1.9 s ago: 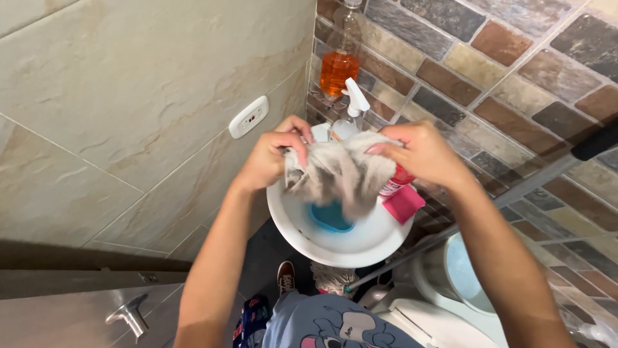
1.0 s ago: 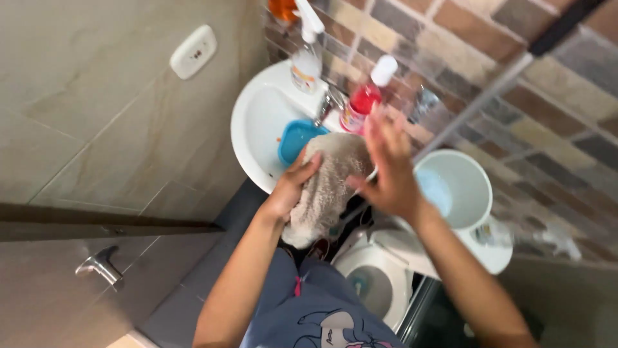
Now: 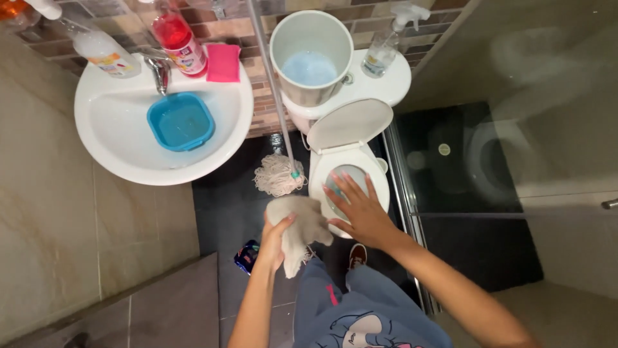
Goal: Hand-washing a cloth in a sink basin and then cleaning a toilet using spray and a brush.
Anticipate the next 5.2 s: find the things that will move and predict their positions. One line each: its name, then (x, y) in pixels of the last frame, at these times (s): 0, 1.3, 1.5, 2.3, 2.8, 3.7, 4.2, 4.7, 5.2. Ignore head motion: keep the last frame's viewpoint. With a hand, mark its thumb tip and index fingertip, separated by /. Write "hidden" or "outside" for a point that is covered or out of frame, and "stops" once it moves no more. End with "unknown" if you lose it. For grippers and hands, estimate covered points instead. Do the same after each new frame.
beige cleaning cloth: (297, 226) (298, 247) (298, 218) (344, 162) (334, 160) (346, 235) (314, 224) (365, 239) (374, 202)
white toilet brush with blue bristles: (348, 198) (348, 198) (348, 198) (348, 198) (348, 198) (348, 198) (349, 181) (352, 180) (336, 173)
left hand: (295, 214)/(276, 200) (305, 251)/(287, 238) (303, 224)/(291, 209) (358, 165)/(351, 155) (343, 169)/(343, 161) (356, 241)/(349, 233) (326, 232)/(320, 220) (375, 242)/(373, 241) (391, 192)/(386, 189)
right hand: (326, 221)/(321, 189) (391, 221)/(389, 199) (379, 209)/(377, 191) (382, 197)/(378, 184) (375, 202)/(371, 189) (362, 231)/(349, 227) (356, 179)/(343, 174) (361, 169)/(348, 166) (373, 159)/(362, 155)

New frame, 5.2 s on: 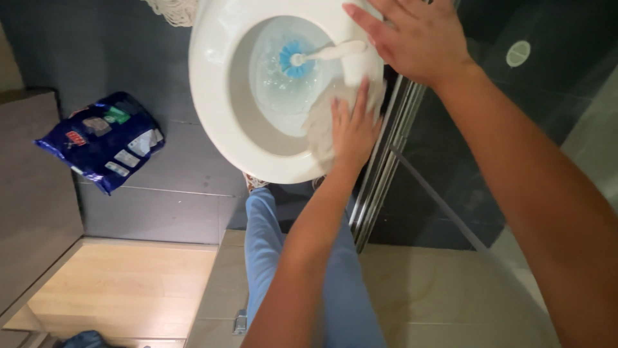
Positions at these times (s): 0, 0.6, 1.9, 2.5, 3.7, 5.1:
beige cleaning cloth: (340, 121) (352, 97) outside outside outside (272, 238)
left hand: (380, 117)/(374, 105) (368, 121)/(365, 96) outside outside outside (248, 228)/(266, 193)
right hand: (375, 29)/(349, 4) (394, 31)/(380, 1) (343, 120)/(347, 87) (377, 117)/(382, 82) (391, 131)/(412, 98) outside

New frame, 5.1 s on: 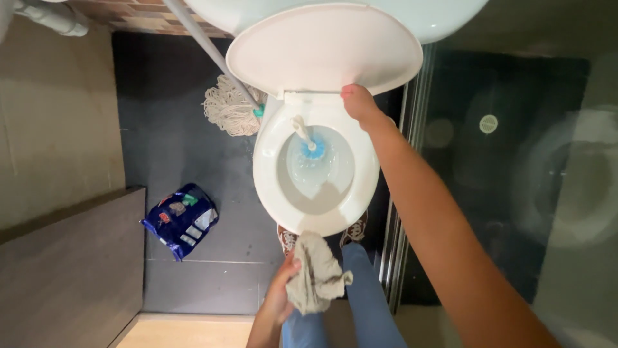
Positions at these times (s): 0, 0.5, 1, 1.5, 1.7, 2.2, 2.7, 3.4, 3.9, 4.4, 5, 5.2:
beige cleaning cloth: (315, 273) (326, 253) (359, 205) (385, 201) (389, 200) (292, 164) (280, 17) (418, 29) (264, 83) (170, 187) (252, 251) (266, 271)
white toilet lid: (324, 48) (324, 48) (324, 48) (324, 48) (324, 48) (325, 52) (336, 112) (335, 127) (345, 131) (332, 67) (325, 74) (325, 74)
left hand: (299, 263)/(308, 242) (314, 244)/(318, 225) (342, 193)/(347, 178) (375, 191)/(374, 173) (372, 186)/(375, 172) (301, 196)/(263, 140) (302, 65)/(294, 10) (424, 74)/(451, 62) (305, 105)/(295, 104) (168, 174)/(162, 158) (236, 245)/(246, 240) (262, 269)/(263, 267)
right hand: (345, 99)/(347, 96) (390, 112)/(391, 98) (468, 39)/outside outside outside (379, 47)/outside (374, 154)/(406, 115) (382, 171)/(416, 141) (378, 172)/(435, 139) (403, 56)/(477, 20) (327, 234)/(312, 208) (326, 250)/(298, 235)

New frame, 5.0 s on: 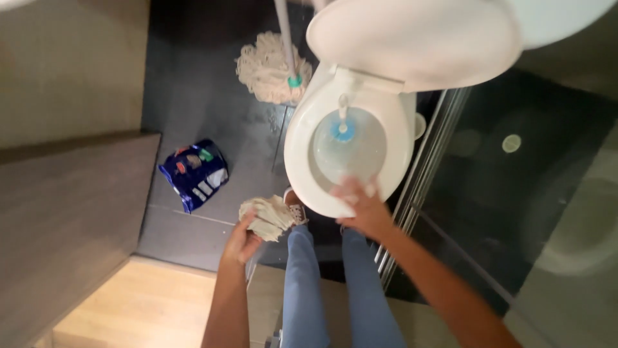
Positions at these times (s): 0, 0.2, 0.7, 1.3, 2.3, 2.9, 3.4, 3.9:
beige cleaning cloth: (267, 217) (275, 239) (269, 240) (271, 161) (360, 12) (310, 46) (478, 46) (490, 85)
white toilet seat: (348, 150) (348, 150) (345, 157) (398, 48) (408, 43) (407, 42) (401, 44) (395, 46)
left hand: (254, 207)/(262, 205) (271, 236)/(272, 234) (260, 238)/(266, 235) (236, 166)/(262, 142) (362, 51)/(359, 18) (313, 59)/(294, 44) (489, 70)/(507, 56) (482, 103)/(505, 96)
right hand: (345, 215)/(338, 187) (336, 230)/(314, 210) (328, 224)/(304, 233) (455, 52)/outside outside outside unknown

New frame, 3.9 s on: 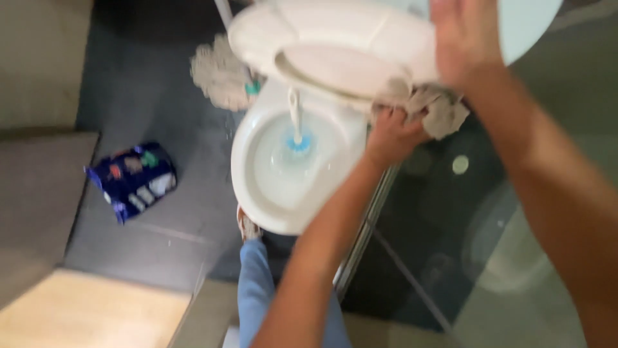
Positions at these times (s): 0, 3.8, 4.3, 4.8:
beige cleaning cloth: (427, 106) (355, 170) (306, 211) (262, 183)
white toilet seat: (338, 58) hidden hidden (352, 99)
left hand: (419, 124)/(440, 119) (352, 188)/(358, 159) (302, 233)/(318, 211) (252, 194)/(268, 177)

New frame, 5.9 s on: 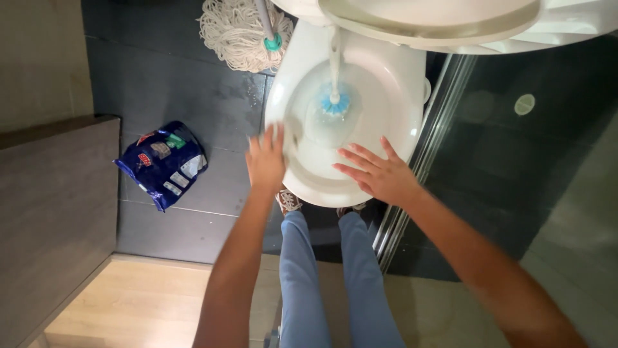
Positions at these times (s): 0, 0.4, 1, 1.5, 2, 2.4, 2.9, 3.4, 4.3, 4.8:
beige cleaning cloth: (270, 143) (350, 177) (387, 57) (381, 178) (254, 195) (257, 247) (265, 310) outside (268, 345) outside
left hand: (281, 153)/(282, 126) (354, 192)/(352, 172) (397, 68)/(385, 47) (393, 185)/(403, 176) (278, 196)/(277, 181) (265, 227)/(265, 218) (243, 295)/(278, 283) outside/(237, 347) (239, 331)/(281, 292) (225, 339)/(266, 304)
right hand: (355, 176)/(334, 164) (377, 172)/(366, 152) (413, 187)/(413, 166) (427, 203)/(426, 177) (400, 243)/(396, 218) (375, 283)/(374, 254) outside/(379, 329) outside outside/(582, 326) (532, 329)/(580, 280)

